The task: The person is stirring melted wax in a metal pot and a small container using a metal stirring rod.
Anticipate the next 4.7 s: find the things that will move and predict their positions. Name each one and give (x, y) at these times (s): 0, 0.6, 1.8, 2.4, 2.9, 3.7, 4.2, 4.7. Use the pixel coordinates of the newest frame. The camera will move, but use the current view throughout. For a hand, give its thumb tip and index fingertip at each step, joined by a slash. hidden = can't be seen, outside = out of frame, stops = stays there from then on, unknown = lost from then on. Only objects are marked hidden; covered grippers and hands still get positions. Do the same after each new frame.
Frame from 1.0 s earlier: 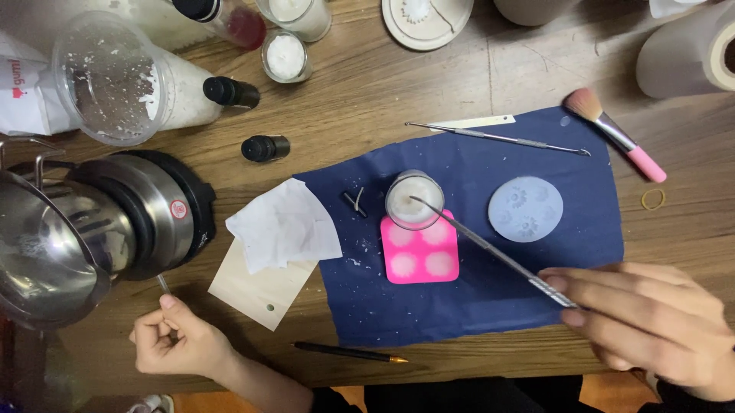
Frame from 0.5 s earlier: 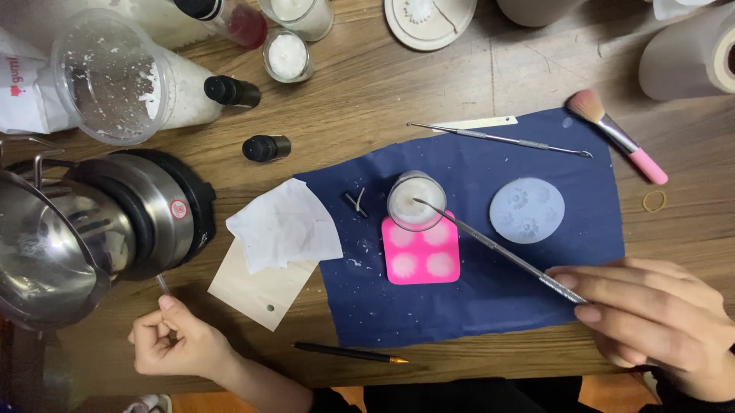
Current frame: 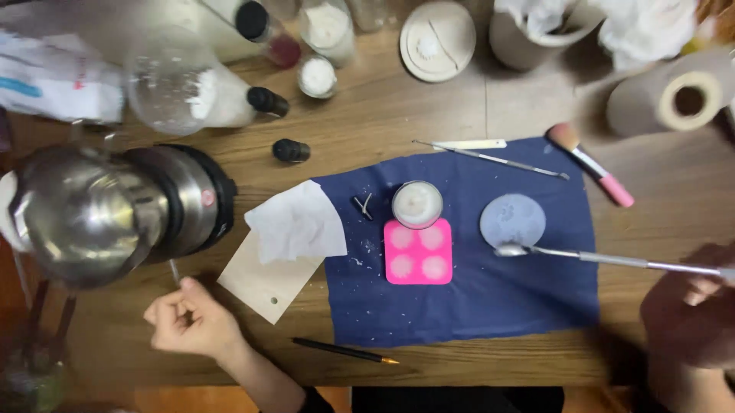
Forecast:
metal stirring rod with spoon end: (620, 260) (527, 320) (534, 322) (120, 267) (36, 256) (61, 270) (61, 270) (104, 239)
left hand: (183, 280)/(200, 303) (370, 362)/(374, 348) (390, 347)/(395, 344) outside outside outside (87, 296)/outside (83, 294)/(59, 308)
right hand: (729, 286)/(722, 285) (615, 304)/(582, 305) (625, 341)/(594, 324) (223, 194)/(224, 187) (99, 190)/(105, 192) (251, 306)/(223, 260) (526, 304)/(525, 292) (573, 298)/(569, 286)

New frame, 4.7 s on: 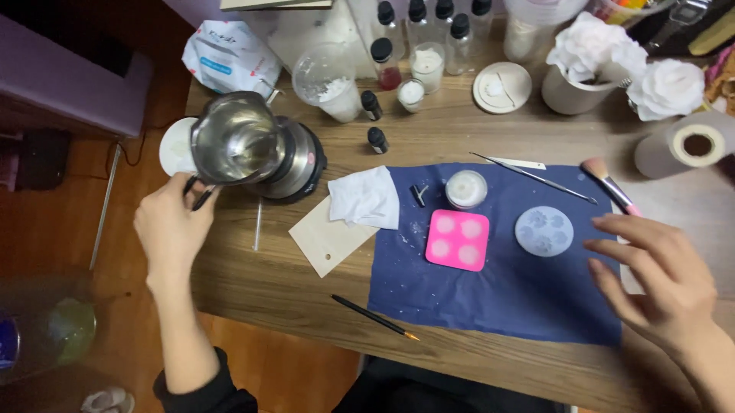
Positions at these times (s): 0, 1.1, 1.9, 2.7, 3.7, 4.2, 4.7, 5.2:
metal stirring rod with spoon end: (263, 139) (323, 234) (338, 237) stops
steel melting pot with black handle: (237, 141) (303, 227) (320, 229) stops
pink square silicone mold: (457, 240) (457, 240) (457, 240) (452, 237) (511, 254) (510, 259) stops
left hand: (216, 191)/(198, 195) (272, 268)/(259, 272) (288, 273)/(278, 261) (393, 297)/(405, 280) (420, 284)/(413, 258) (417, 275)/(414, 263) (409, 285)/(407, 279) (416, 297)/(414, 291)
right hand: (594, 256)/(591, 245) (415, 239)/(419, 245) (347, 223)/(349, 224) (442, 281)/(419, 218) (452, 282)/(458, 253) (445, 253)/(426, 227) (433, 243)/(419, 232) (427, 279)/(419, 241)

